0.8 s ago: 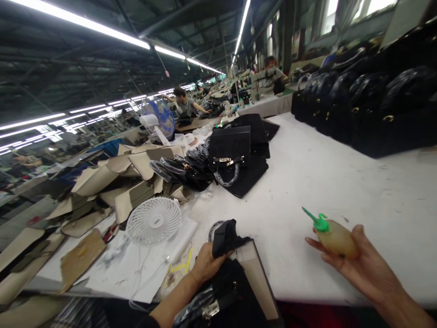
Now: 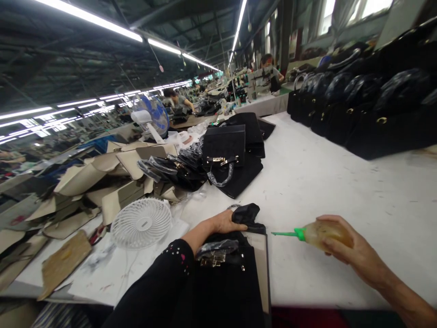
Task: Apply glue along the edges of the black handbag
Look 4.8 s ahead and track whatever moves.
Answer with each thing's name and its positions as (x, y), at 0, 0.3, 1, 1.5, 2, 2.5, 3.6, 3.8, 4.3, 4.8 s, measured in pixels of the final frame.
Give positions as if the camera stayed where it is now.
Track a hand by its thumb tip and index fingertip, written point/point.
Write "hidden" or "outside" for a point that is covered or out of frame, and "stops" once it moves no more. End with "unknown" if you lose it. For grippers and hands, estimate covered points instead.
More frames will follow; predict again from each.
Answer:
glue bottle with green nozzle: (325, 235) (306, 231) (302, 232) (304, 228) (299, 233) (302, 232) (301, 228) (301, 231) (304, 231) (303, 235)
right hand: (321, 234)/(319, 221) (299, 231)/(301, 221) (296, 230)/(295, 227) (300, 228)/(295, 221) (302, 234)/(293, 226) (302, 232)/(295, 224) (299, 228)/(296, 224) (300, 230)/(295, 225) (301, 230)/(296, 225) (302, 237)/(300, 233)

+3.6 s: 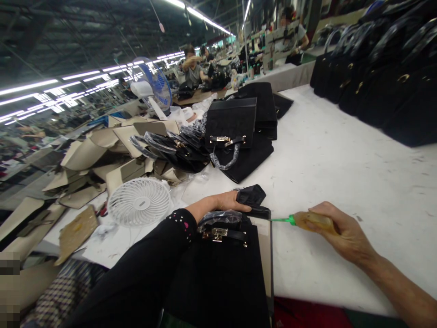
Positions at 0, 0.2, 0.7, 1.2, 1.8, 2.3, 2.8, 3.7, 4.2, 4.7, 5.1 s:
glue bottle with green nozzle: (313, 223) (312, 228) (317, 228) (314, 232) (316, 235) (317, 253) (320, 270) (327, 306) (330, 318) (332, 314) (333, 311)
black handbag with beige sides: (225, 270) (226, 270) (226, 270) (224, 270) (224, 270) (223, 270) (223, 270) (222, 270) (223, 270) (223, 272) (229, 279)
black cloth: (251, 195) (251, 195) (251, 195) (250, 196) (251, 195) (251, 196) (251, 195) (251, 196) (251, 195) (250, 195) (241, 196)
left hand: (251, 213)/(246, 209) (250, 212)/(246, 209) (251, 213)/(246, 209) (251, 213)/(245, 209) (251, 213)/(245, 208) (252, 213)/(245, 209) (251, 213)/(245, 208) (252, 213)/(246, 208) (252, 213)/(245, 208) (252, 213)/(245, 207) (246, 213)/(237, 210)
right hand: (310, 223)/(308, 218) (311, 226)/(306, 220) (313, 226)/(307, 220) (312, 234)/(311, 229) (312, 238)/(309, 233) (314, 251)/(310, 248) (317, 266)/(312, 264) (325, 304)/(316, 296) (326, 313)/(319, 309) unknown

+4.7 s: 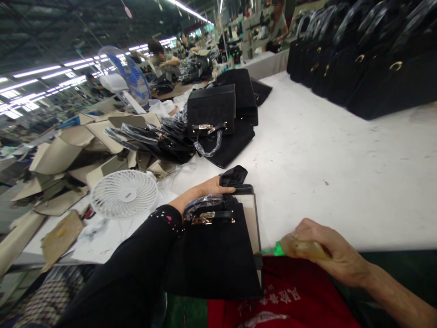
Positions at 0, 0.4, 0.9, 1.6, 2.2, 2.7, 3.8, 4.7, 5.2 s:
glue bottle with green nozzle: (301, 256) (302, 253) (316, 226) (311, 200) (309, 195) (308, 197) (315, 208) (319, 221) (322, 219)
black handbag with beige sides: (214, 246) (219, 250) (218, 220) (239, 201) (239, 199) (240, 201) (239, 214) (241, 235) (239, 237)
black cloth: (234, 177) (225, 178) (220, 135) (244, 160) (244, 162) (245, 164) (241, 182) (223, 215) (218, 218)
left hand: (236, 192)/(231, 188) (230, 192)/(223, 191) (219, 165)/(211, 162) (229, 170)/(238, 164) (230, 169)/(240, 159) (230, 169)/(240, 161) (228, 185)/(236, 186) (216, 213)/(223, 216) (213, 221)/(219, 213)

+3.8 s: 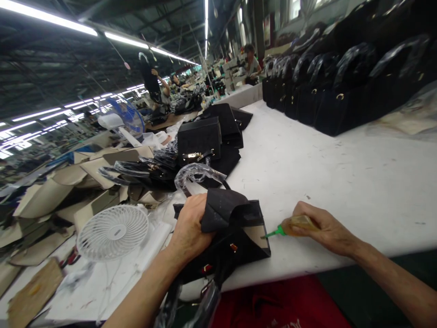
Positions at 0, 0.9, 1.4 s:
glue bottle with green nozzle: (298, 226) (302, 239) (305, 237)
black handbag with beige sides: (224, 242) (226, 265) (225, 267)
black cloth: (224, 210) (209, 246) (204, 249)
left hand: (213, 213)/(220, 213) (202, 244)/(208, 246) (200, 253)/(204, 243)
right hand: (290, 224)/(299, 226) (296, 235)/(302, 239) (301, 239)/(303, 243)

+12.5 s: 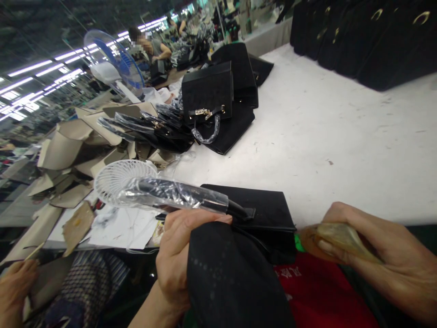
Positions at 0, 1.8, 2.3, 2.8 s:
glue bottle with green nozzle: (331, 241) hidden (314, 113) hidden
black handbag with beige sides: (242, 228) (215, 127) (238, 161) (252, 166)
black cloth: (232, 278) (233, 205) (234, 235) (265, 163)
left hand: (209, 232)/(223, 222) (248, 182)/(229, 178) (249, 217)/(235, 211) (263, 146)/(270, 147)

